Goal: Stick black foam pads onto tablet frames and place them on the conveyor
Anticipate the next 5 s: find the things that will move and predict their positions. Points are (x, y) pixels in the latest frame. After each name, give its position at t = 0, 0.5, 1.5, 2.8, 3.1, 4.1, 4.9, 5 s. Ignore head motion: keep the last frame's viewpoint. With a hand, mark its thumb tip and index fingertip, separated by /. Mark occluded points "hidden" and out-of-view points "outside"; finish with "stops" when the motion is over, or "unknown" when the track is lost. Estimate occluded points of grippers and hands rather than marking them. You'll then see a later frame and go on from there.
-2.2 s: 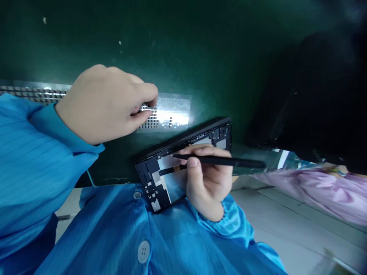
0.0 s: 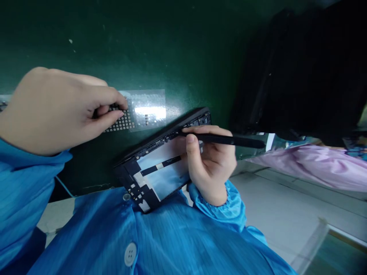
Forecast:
black tweezers: (222, 139) (161, 100) (229, 137) (251, 175) (246, 177) hidden hidden hidden
black tablet frame with silver panel: (167, 161) (167, 161) (167, 161) (165, 159) (167, 157) outside hidden hidden
left hand: (120, 107)/(119, 107) (116, 108)/(117, 111) (120, 106)/(120, 107) (167, 186)/(144, 139) (165, 184)/(142, 135) unknown
right hand: (189, 137)/(195, 128) (136, 122)/(134, 114) (194, 133)/(200, 125) (228, 172)/(230, 171) (220, 172)/(226, 171) unknown

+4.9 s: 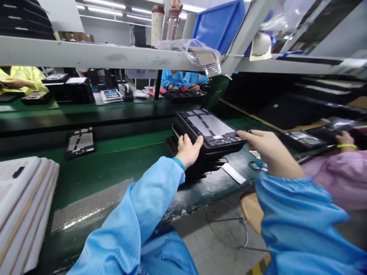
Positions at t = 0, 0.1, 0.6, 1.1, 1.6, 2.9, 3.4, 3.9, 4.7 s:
black tweezers: hidden hidden (200, 184) (124, 176) (123, 173) (124, 176) (133, 188) (135, 192) (140, 174)
black tablet frame with silver panel: (208, 127) (207, 127) (156, 214) (147, 220) stops
left hand: (203, 139)/(195, 136) (205, 131)/(197, 130) (126, 208)/(138, 195) (117, 193)/(120, 194) (118, 193)/(121, 194) (118, 194)/(119, 196) (117, 193)/(120, 194) stops

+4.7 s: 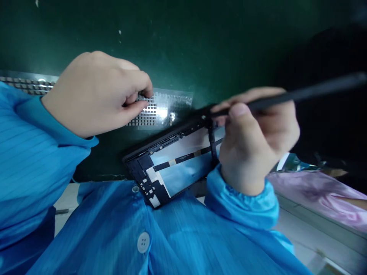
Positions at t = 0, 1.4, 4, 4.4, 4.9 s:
black tweezers: (284, 97) (266, 79) (269, 189) (197, 160) (196, 162)
left hand: (142, 96)/(142, 98) (149, 95)/(140, 98) (147, 101)/(141, 95) (144, 100)/(141, 95) (145, 91)/(141, 95)
right hand: (218, 104)/(224, 102) (208, 100)/(215, 93) (203, 180)/(220, 173) (161, 162)/(161, 155) (161, 159)/(160, 156)

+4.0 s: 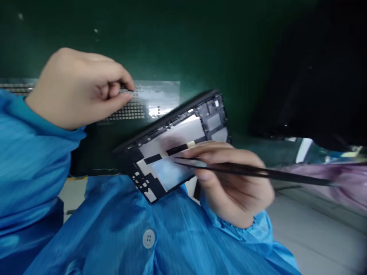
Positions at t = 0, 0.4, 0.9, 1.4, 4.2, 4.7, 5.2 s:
black tweezers: (252, 171) (179, 148) (178, 150) (182, 148) hidden hidden (168, 83)
black tablet frame with silver panel: hidden hidden hidden hidden hidden (195, 164) (170, 162)
left hand: (130, 96)/(128, 92) (129, 95)/(129, 93) (123, 85)/(130, 93) (126, 85)/(129, 92) unknown
right hand: (190, 169)/(200, 159) (149, 154)/(144, 146) (149, 152)/(144, 147) (152, 150)/(147, 146) unknown

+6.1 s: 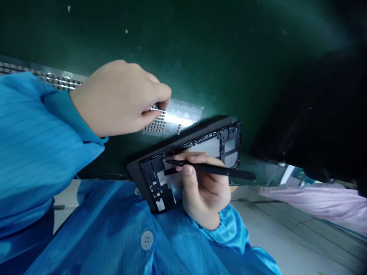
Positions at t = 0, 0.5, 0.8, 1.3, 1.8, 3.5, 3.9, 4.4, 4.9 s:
black tweezers: (209, 168) (247, 145) (215, 106) (259, 136) (224, 169) (290, 132) (210, 117) (287, 143) (297, 147)
left hand: (156, 108)/(154, 111) (156, 106)/(150, 110) (158, 107)/(149, 111) (162, 105)/(148, 107) (165, 104)/(151, 107) (169, 106)/(150, 104) (167, 103)/(152, 104) (164, 109)/(150, 103) (162, 110)/(150, 105)
right hand: (188, 166)/(193, 158) (188, 146)/(191, 136) (179, 118)/(181, 112) (218, 135)/(215, 133) (188, 163)/(196, 157) (215, 137)/(217, 130) (179, 127)/(177, 123) (254, 135)/(253, 135) (241, 135)/(248, 129)

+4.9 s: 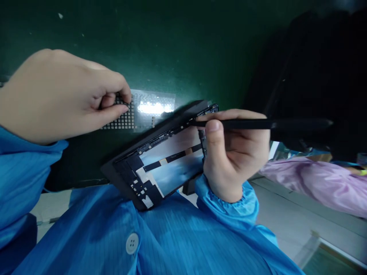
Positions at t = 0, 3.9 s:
left hand: (125, 105)/(119, 102) (157, 205)/(182, 159)

